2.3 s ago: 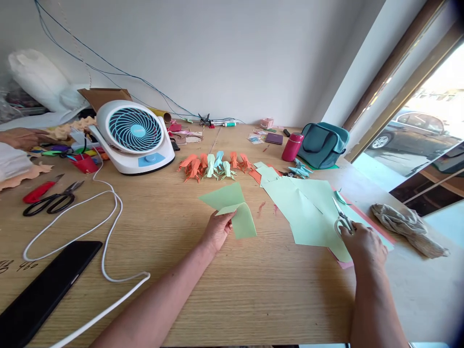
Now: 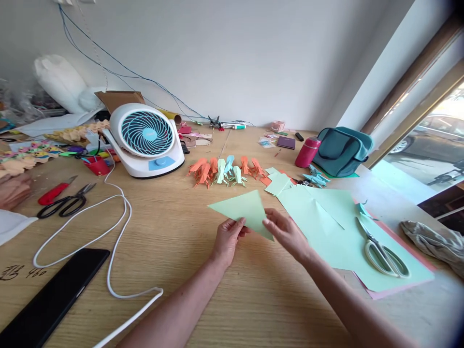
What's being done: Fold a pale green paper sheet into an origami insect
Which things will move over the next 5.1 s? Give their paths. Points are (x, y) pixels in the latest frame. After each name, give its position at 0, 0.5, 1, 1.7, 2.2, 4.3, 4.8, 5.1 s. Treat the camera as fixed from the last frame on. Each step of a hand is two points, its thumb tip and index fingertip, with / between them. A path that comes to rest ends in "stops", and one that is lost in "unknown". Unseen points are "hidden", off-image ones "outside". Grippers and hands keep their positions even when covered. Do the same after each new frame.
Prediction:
pale green paper triangle: (244, 211) (251, 210) (261, 214) (266, 219) (268, 223) (264, 218) (262, 219) (269, 216)
left hand: (248, 219)/(246, 225) (241, 216)/(238, 219) (241, 216)/(237, 219) (238, 215)/(236, 212) (237, 213)/(238, 217) unknown
right hand: (262, 220)/(259, 216) (279, 230)/(280, 238) (278, 232)/(284, 242) (278, 235)/(287, 244) (280, 238)/(285, 244) (282, 233)/(285, 243) (284, 234)/(281, 241) (284, 233)/(282, 240)

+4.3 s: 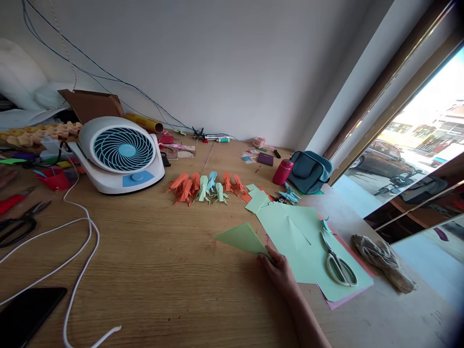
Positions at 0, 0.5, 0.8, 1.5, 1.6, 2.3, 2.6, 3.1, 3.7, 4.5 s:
pale green paper triangle: (244, 239) (242, 240) (249, 237) (245, 244) (246, 246) (246, 248) (245, 247) (243, 244) stops
right hand: (260, 254)/(262, 263) (261, 255)/(259, 261) (262, 255)/(260, 260) (259, 256)/(256, 260) (259, 257)/(256, 260) (258, 258)/(253, 247) (259, 257)/(261, 236) (257, 262)/(254, 245) (255, 269)/(248, 261) (258, 263)/(252, 263)

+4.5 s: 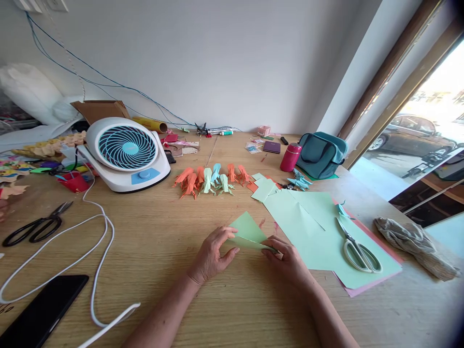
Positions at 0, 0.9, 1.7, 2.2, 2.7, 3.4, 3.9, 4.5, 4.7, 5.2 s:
pale green paper triangle: (246, 232) (245, 249) (246, 249) (246, 248) (245, 252) (245, 257) (240, 264) (249, 256) (247, 262) (242, 259)
left hand: (236, 247)/(236, 242) (236, 247)/(241, 233) (246, 257)/(252, 249) (247, 262)/(252, 253) (246, 258)/(249, 256) (247, 247)/(242, 245) (254, 258)/(245, 251) (253, 250)/(249, 249) (249, 252)/(249, 252) (254, 250)/(261, 249)
right hand: (265, 249)/(260, 250) (270, 248)/(262, 238) (273, 247)/(264, 244) (269, 250)/(263, 252) (261, 254)/(257, 255) (261, 249)/(260, 252) (259, 250)/(258, 253) (270, 242)/(268, 238) (269, 243)/(268, 243) (265, 247)/(263, 241)

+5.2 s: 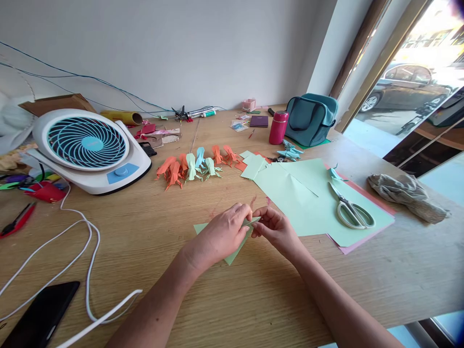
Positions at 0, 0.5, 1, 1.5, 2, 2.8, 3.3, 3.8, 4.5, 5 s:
pale green paper triangle: (231, 240) (218, 226) (217, 222) (217, 222) (217, 220) (217, 218) (217, 218) (217, 220) (207, 219) (205, 217)
left hand: (243, 228)/(249, 227) (248, 221)/(256, 220) (255, 218)/(258, 219) (253, 216)/(259, 217) (252, 217)/(259, 218) (252, 217)/(256, 219) (251, 217)/(255, 220) (249, 216)/(250, 220) (248, 220)/(249, 223) (247, 221)/(247, 224)
right hand: (252, 224)/(252, 218) (256, 217)/(251, 219) (259, 216)/(252, 221) (257, 216)/(250, 219) (257, 216)/(249, 217) (256, 216)/(248, 215) (256, 217)/(250, 217) (258, 215)/(252, 215) (258, 220)/(259, 223) (255, 221)/(256, 221)

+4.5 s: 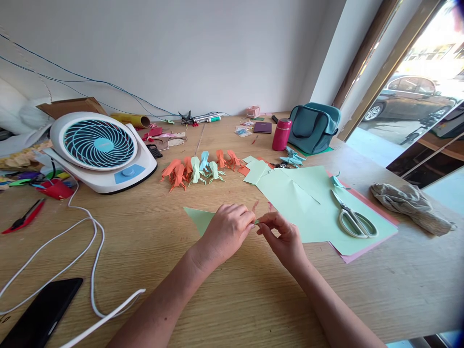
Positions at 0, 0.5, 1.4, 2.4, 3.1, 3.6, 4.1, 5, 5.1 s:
pale green paper triangle: (210, 221) (208, 219) (210, 218) (238, 220) (240, 227) stops
left hand: (250, 224)/(251, 227) (249, 225)/(250, 228) (248, 224)/(256, 227) (238, 218)/(236, 220) (245, 219)/(242, 223) (243, 218)/(239, 222) (245, 219)/(238, 221) (244, 221)/(241, 226) (244, 222)/(240, 226)
right hand: (261, 224)/(262, 227) (258, 226)/(258, 225) (257, 225)/(256, 226) (268, 215)/(266, 221) (265, 218)/(267, 222) (266, 218)/(267, 225) (267, 218)/(268, 226) (263, 221)/(263, 226) (262, 222)/(262, 227)

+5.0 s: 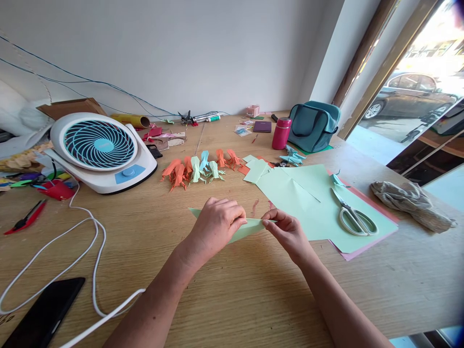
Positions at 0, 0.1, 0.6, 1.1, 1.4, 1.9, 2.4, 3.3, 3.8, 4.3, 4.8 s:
pale green paper triangle: (239, 228) (239, 229) (240, 233) (238, 230) (237, 231) (234, 247) (237, 257) (238, 257) (238, 246) stops
left hand: (244, 220)/(241, 224) (244, 220)/(241, 225) (245, 225)/(239, 227) (234, 223)/(228, 223) (233, 221)/(228, 225) (228, 232)/(224, 239) (232, 238)/(230, 241) (235, 236)/(236, 243) (240, 270)/(244, 245) stops
right hand: (264, 220)/(263, 224) (262, 220)/(262, 226) (259, 225)/(262, 232) (261, 222)/(263, 229) (261, 223)/(263, 230) (256, 234)/(256, 241) (257, 242)/(260, 250) (256, 242)/(240, 241) stops

